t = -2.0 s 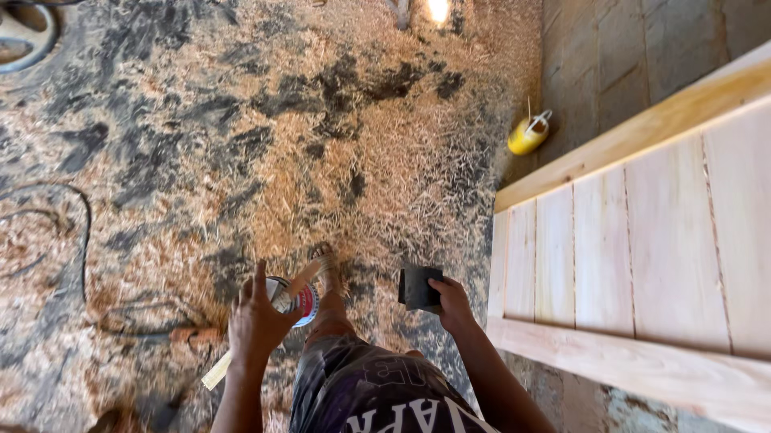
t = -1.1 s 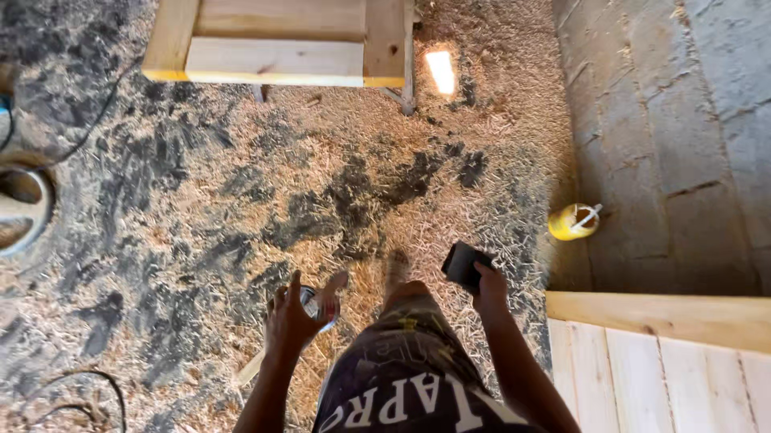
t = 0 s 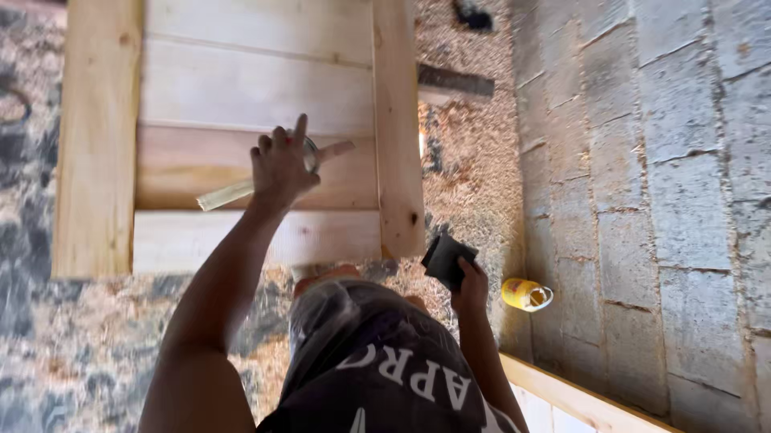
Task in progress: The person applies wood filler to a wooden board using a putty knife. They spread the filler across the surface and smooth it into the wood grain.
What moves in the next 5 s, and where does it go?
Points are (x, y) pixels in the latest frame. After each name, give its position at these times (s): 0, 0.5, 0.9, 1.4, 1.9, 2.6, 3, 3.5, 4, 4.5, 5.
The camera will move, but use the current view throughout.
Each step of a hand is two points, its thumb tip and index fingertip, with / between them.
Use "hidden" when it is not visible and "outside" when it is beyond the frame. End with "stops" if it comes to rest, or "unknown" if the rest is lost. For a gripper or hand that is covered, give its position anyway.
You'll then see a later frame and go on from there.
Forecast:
metal can of wood filler: (307, 155) (279, 88) (271, 104) stops
round can lid with small white tube on top: (305, 152) (278, 111) (260, 83) stops
flat wooden stirring stick: (275, 176) (223, 101) (255, 102) stops
larger dark putty blade: (451, 262) (460, 224) (447, 198) (447, 198) (412, 182) (358, 192) (338, 194) (307, 199) (263, 163) stops
smaller dark putty blade: (434, 254) (445, 212) (432, 192) (432, 203) (394, 188) (343, 187) (324, 190) (293, 201) (249, 152) stops
left hand: (312, 181)/(299, 116) (287, 77)/(259, 31) (330, 149)/(313, 112) (352, 258)/(325, 236) (345, 307)/(305, 309) (203, 252)/(209, 272) (206, 254)/(215, 272) (195, 263)/(209, 281) (197, 265)/(206, 284) (170, 219)/(120, 228) (175, 218)/(126, 231)
right hand: (462, 261)/(459, 256) (477, 256)/(475, 250) (451, 222)/(451, 217) (430, 198)/(427, 194) (400, 191)/(392, 180) (396, 187)/(394, 187) (400, 186)/(397, 187) (369, 191)/(366, 188) (349, 175)/(346, 176) (346, 183)/(356, 155) (336, 189)/(351, 157)

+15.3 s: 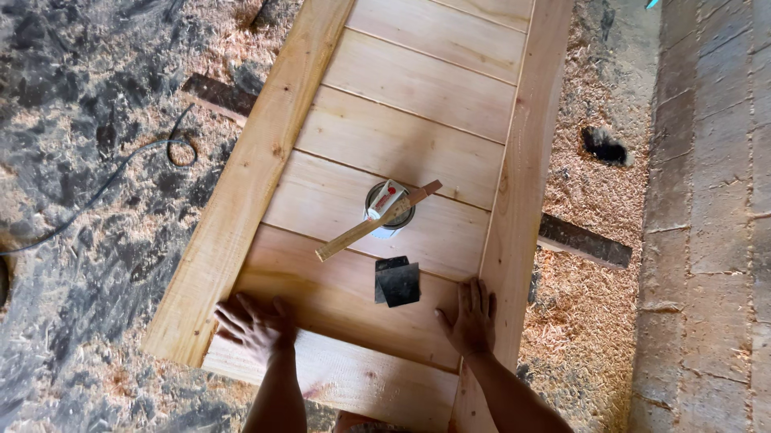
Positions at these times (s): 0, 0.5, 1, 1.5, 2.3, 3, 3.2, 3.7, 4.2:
round can lid with small white tube on top: (389, 202) (389, 202) (389, 202) (389, 202) (389, 202) (389, 202) (389, 202) (389, 202) (409, 206)
flat wooden stirring stick: (378, 220) (378, 220) (378, 220) (378, 220) (378, 220) (378, 220) (378, 220) (378, 220) (460, 277)
left hand: (276, 292)/(233, 290) (274, 297)/(232, 296) (274, 299)/(229, 301) (275, 302)/(233, 304) (277, 302)/(239, 305) (279, 303)/(238, 305) (282, 313)/(240, 309) (330, 256)/(320, 231) (418, 242)/(420, 195)
right hand: (437, 308)/(463, 278) (437, 309)/(462, 278) (433, 307)/(457, 276) (435, 310)/(458, 280) (436, 315)/(460, 287) (442, 319)/(465, 291) (440, 315)/(464, 289) (374, 261)/(366, 263) (422, 309)/(418, 310)

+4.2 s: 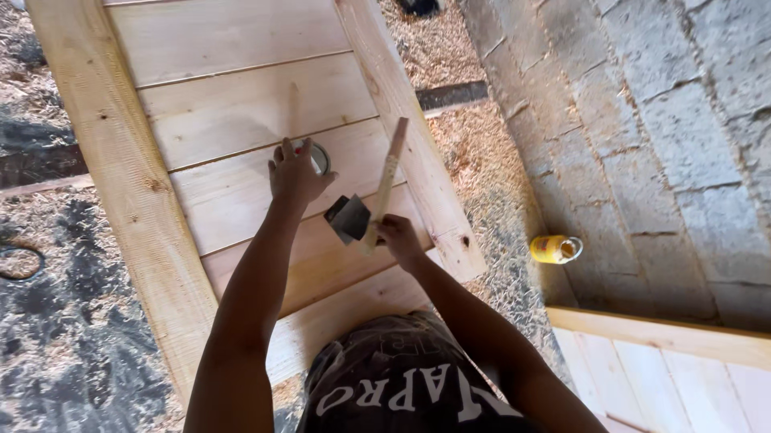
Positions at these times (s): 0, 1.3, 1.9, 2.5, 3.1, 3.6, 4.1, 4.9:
round can lid with small white tube on top: (306, 155) (297, 161) (290, 203) (318, 239) (308, 250) stops
flat wooden stirring stick: (385, 183) (454, 188) (460, 179) (422, 167) (401, 176) (438, 170) (517, 143) (394, 167)
larger dark putty blade: (352, 219) (352, 219) (352, 219) (352, 219) (352, 219) (377, 229) (364, 222) (328, 264)
smaller dark putty blade: (337, 212) (337, 212) (337, 212) (337, 212) (337, 212) (363, 226) (445, 185) (435, 198)
left hand: (335, 178)/(306, 138) (316, 167)/(271, 139) (307, 199)/(269, 185) (337, 247)/(312, 228) (373, 221)/(359, 203) (379, 238)/(375, 247) (359, 230)/(360, 238) (326, 286)/(320, 275)
right hand: (375, 225)/(373, 228) (421, 234)/(425, 242) (428, 231)/(431, 237) (397, 217)/(406, 219) (386, 221)/(399, 210) (405, 222)/(409, 217) (466, 186)/(470, 185) (407, 154)/(408, 148)

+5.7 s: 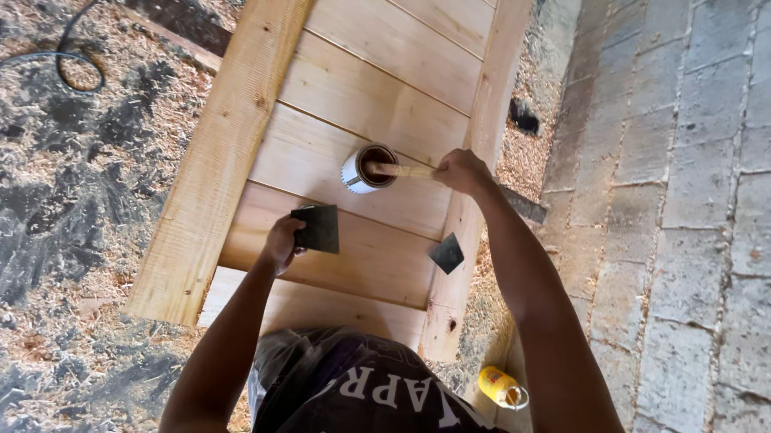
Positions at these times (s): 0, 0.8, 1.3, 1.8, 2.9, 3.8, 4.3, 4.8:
flat wooden stirring stick: (422, 172) (428, 166) (432, 181) (452, 190) (500, 198) (503, 202) (491, 209) (353, 221)
larger dark putty blade: (316, 229) (335, 164) (353, 170) (388, 192) (393, 208) (397, 208) (380, 212) (266, 227)
left hand: (302, 223)/(305, 223) (323, 159)/(324, 169) (328, 159)/(335, 166) (352, 170)/(368, 169) (352, 172)/(374, 169) (355, 172)/(377, 167) (319, 192)/(340, 183) (210, 229)/(224, 211)
right hand: (434, 177)/(441, 176) (448, 176)/(454, 183) (456, 193)/(458, 191) (490, 206)/(479, 193) (518, 211)/(517, 191) (529, 213)/(509, 197) (484, 237)/(485, 239) (356, 249)/(368, 250)

